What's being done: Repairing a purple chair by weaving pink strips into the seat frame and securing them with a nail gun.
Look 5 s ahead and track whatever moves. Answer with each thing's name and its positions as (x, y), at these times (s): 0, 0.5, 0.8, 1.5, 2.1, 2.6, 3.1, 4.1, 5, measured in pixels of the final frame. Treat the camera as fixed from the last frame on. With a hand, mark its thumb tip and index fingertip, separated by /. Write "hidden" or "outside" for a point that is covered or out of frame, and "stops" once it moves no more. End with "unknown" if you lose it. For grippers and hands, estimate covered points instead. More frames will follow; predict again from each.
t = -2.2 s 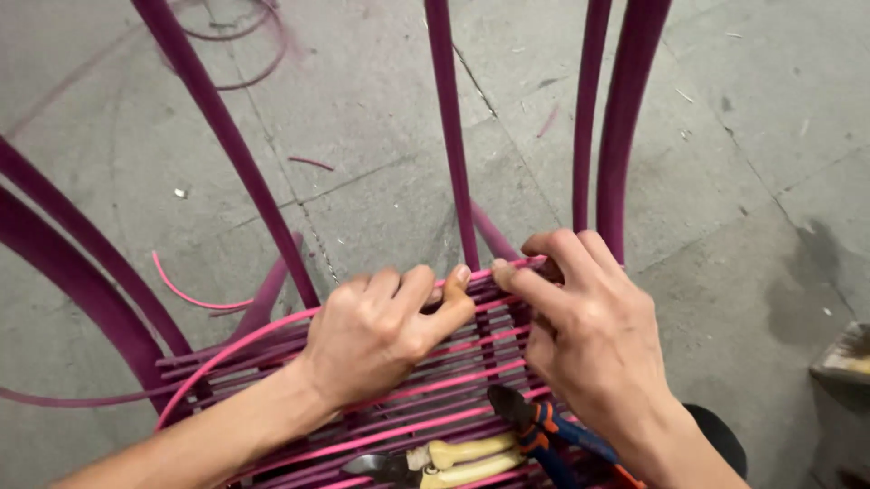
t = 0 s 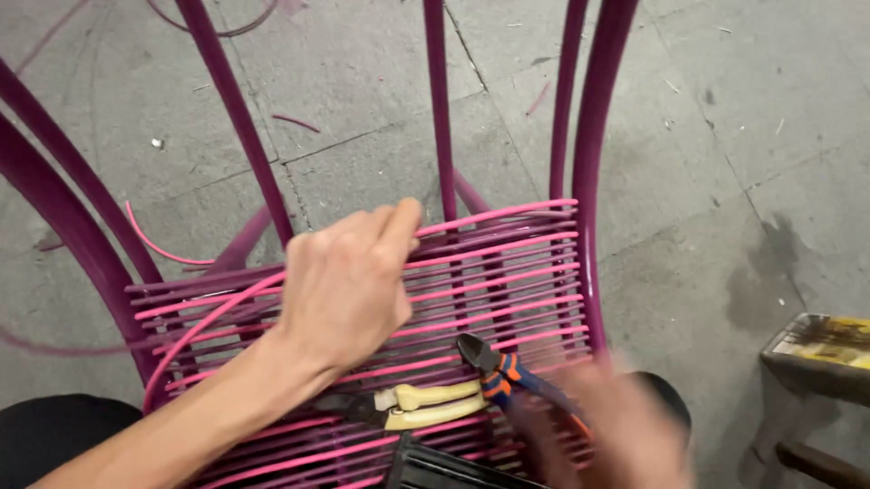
pink plastic strip: (292, 274) (320, 300) (335, 303) (307, 273) (304, 252) (304, 253) (294, 258) (280, 274) (306, 278)
black nail gun: (455, 471) (455, 471) (455, 471) (455, 471) (455, 471) (455, 471) (455, 471) (545, 294) (537, 323)
long purple plastic strip: (129, 348) (119, 422) (94, 469) (130, 324) (126, 327) (105, 328) stops
left hand: (401, 255)/(402, 242) (388, 286)/(385, 275) (434, 285)/(435, 252) (410, 264)/(443, 231) (430, 240)/(429, 240) (429, 247)/(426, 247) (416, 261)/(422, 252) (414, 268)/(409, 261) (420, 277)/(428, 265)

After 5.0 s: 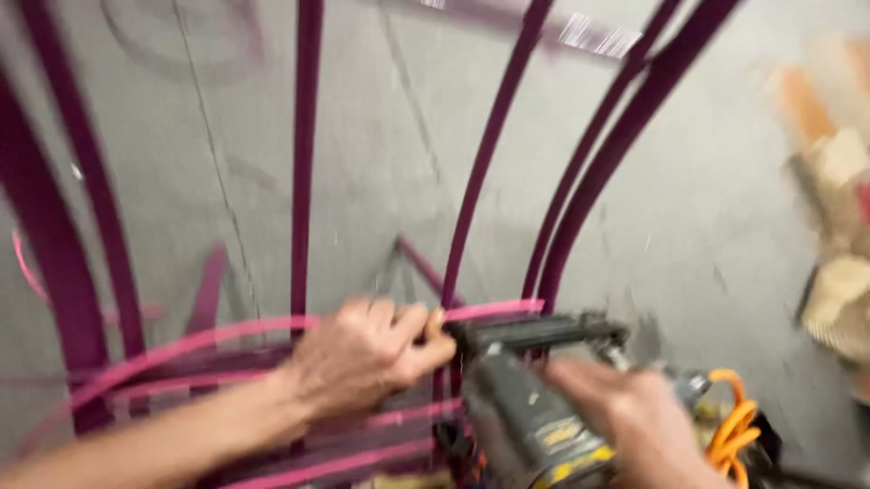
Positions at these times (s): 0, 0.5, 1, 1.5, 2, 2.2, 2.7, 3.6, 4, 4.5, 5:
pink plastic strip: (299, 323) (320, 306) (336, 329) (335, 332) (331, 333) (324, 328) (324, 327) (328, 319) (330, 327) (329, 322) (327, 335)
blue and orange cutting pliers: (465, 455) (465, 455) (465, 455) (544, 440) (500, 378) (504, 379) (486, 371) (602, 406) (496, 387) (541, 352) (517, 409)
black nail gun: (537, 401) outside outside stops
left hand: (420, 338)/(427, 327) (424, 335)/(431, 317) (462, 338)/(436, 337) (461, 337)/(439, 342) (454, 326)/(439, 329) (446, 315)/(434, 318) (454, 309)/(436, 310) (451, 317)/(435, 319) (455, 327)/(431, 332) (448, 325)/(433, 334) (454, 329)/(439, 333)

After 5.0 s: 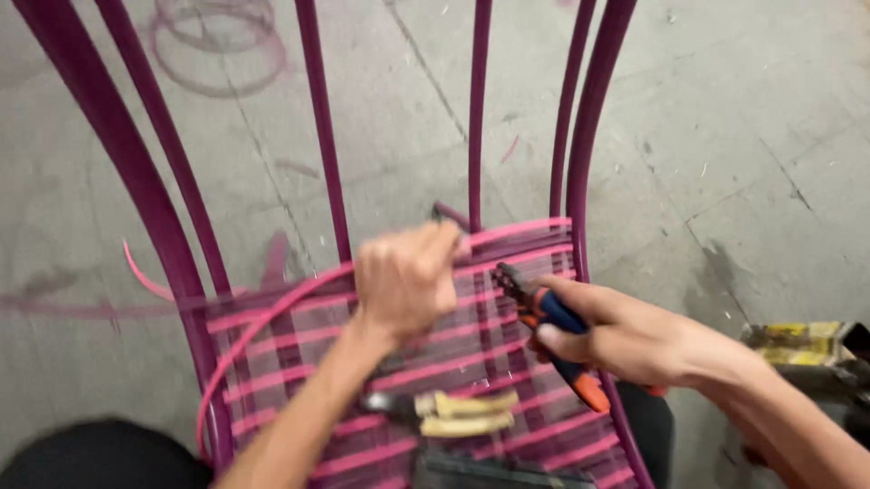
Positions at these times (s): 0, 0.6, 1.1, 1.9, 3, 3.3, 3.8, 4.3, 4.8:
blue and orange cutting pliers: (546, 315) (590, 312) (512, 293) (535, 248) (571, 247) (532, 328) (541, 266) (537, 257) (544, 310)
left hand: (461, 243)/(448, 249) (439, 241)/(454, 226) (462, 235)/(472, 227) (448, 240)/(468, 224) (449, 244)/(468, 231) (452, 241)/(465, 231) (440, 251)/(463, 234) (442, 247)/(462, 233) (452, 243)/(460, 237)
right hand: (542, 323)/(528, 297) (611, 309)/(543, 285) (518, 308)/(485, 278) (547, 267)/(505, 263) (561, 281)/(559, 280) (544, 331)/(534, 301) (543, 282)/(539, 291) (536, 307)/(525, 297) (554, 323)/(548, 320)

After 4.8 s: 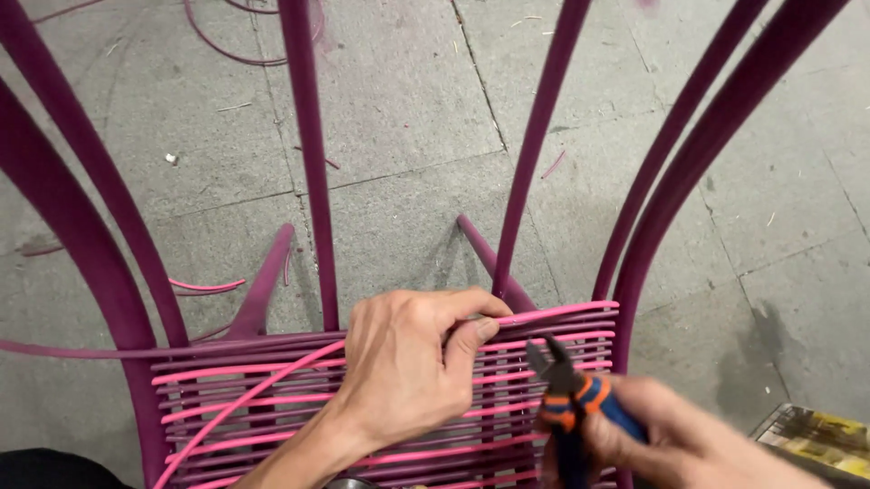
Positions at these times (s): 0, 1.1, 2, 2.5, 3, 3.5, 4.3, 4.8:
pink plastic strip: (341, 345) (337, 350) (334, 350) (345, 365) (338, 366) (339, 360) (345, 366) (350, 367)
blue and orange cutting pliers: (578, 405) (598, 354) (585, 358) (609, 385) (568, 410) (564, 395) (548, 402) (535, 416)
left hand: (488, 324)/(499, 315) (473, 340)/(500, 326) (471, 338)/(498, 330) (466, 334)/(497, 325) (466, 337)/(495, 326) (476, 342)/(499, 327) (484, 331)/(499, 326) (487, 320)/(478, 326)
right hand: (587, 425)/(577, 408) (602, 391)/(618, 397) (590, 411)/(564, 393) (605, 426)/(582, 382) (587, 446)/(567, 423) (562, 419)/(566, 421) (541, 419)/(525, 404) (510, 441)/(532, 347)

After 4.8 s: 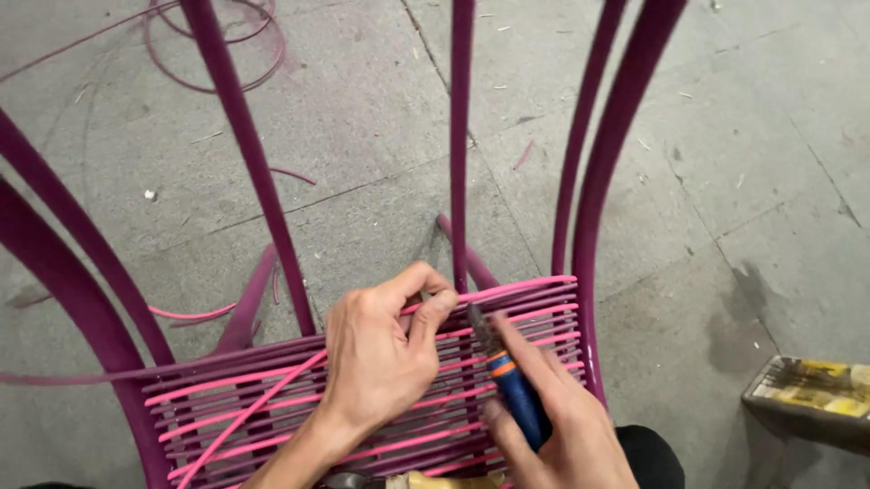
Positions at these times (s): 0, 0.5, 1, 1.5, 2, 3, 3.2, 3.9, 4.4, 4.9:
pink plastic strip: (325, 355) (331, 361) (340, 361) (335, 364) (334, 360) (311, 380) (309, 381) (326, 366) (297, 386) (288, 388)
blue and orange cutting pliers: (508, 378) (503, 343) (500, 345) (513, 393) (498, 381) (497, 368) (494, 358) (499, 362) (582, 305) (569, 278)
left hand: (447, 294)/(441, 301) (465, 304)/(453, 310) (468, 297)/(455, 306) (466, 301)/(475, 296) (463, 302)/(469, 298) (458, 266)/(450, 298) (461, 267)/(449, 304) (463, 273)/(459, 303) (470, 294)/(488, 292) (466, 295)/(484, 291)
right hand: (489, 405)/(499, 315) (474, 367)/(519, 307) (472, 386)/(499, 334) (542, 408)/(466, 396) (527, 396)/(456, 393) (521, 360)/(454, 373) (516, 349)/(450, 359) (492, 387)/(460, 376) (613, 314)/(546, 263) (621, 274)/(519, 257)

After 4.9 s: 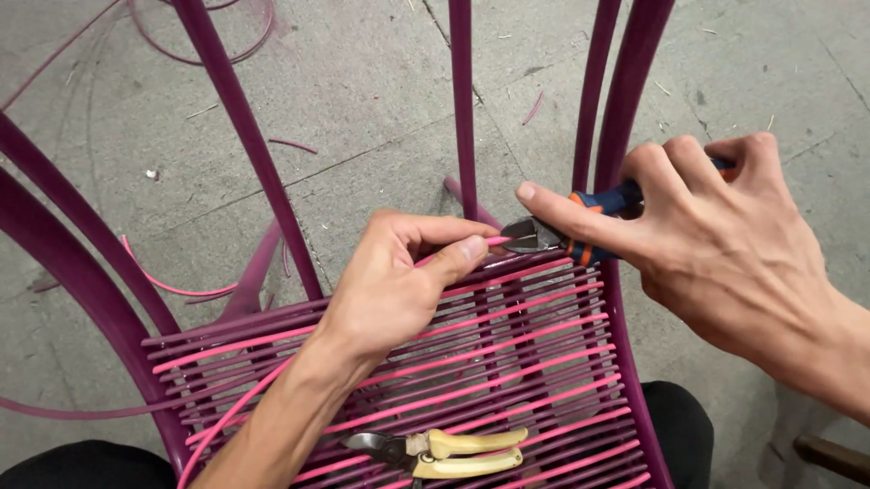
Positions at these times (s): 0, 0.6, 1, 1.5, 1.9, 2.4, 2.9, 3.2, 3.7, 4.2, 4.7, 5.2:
pink plastic strip: (307, 350) (313, 347) (350, 310) (378, 319) (387, 325) (392, 324) (390, 330) (363, 339) (351, 340) (350, 340) (345, 340) (337, 354)
blue and orange cutting pliers: (595, 224) (585, 257) (552, 337) (545, 314) (540, 307) (544, 306) (544, 304) (609, 357) (599, 258) (591, 261) (598, 232) (592, 233)
left hand: (484, 247)/(503, 243) (483, 243)/(500, 241) (486, 244)/(481, 244) (503, 247)/(492, 262) (511, 244)/(502, 261) (507, 247)/(503, 262) (503, 248)/(499, 265) (495, 255)/(503, 259) (490, 258)/(502, 258) stops
right hand: (654, 216)/(540, 204) (605, 269)/(538, 195) (561, 344)/(523, 308) (560, 318)/(514, 315) (553, 310)/(507, 308) (553, 310)/(505, 296) (550, 312)/(511, 291) (584, 378)/(566, 288) (637, 292)/(534, 235) (631, 301)/(543, 236) (623, 245)/(536, 222) (620, 247)/(527, 229)

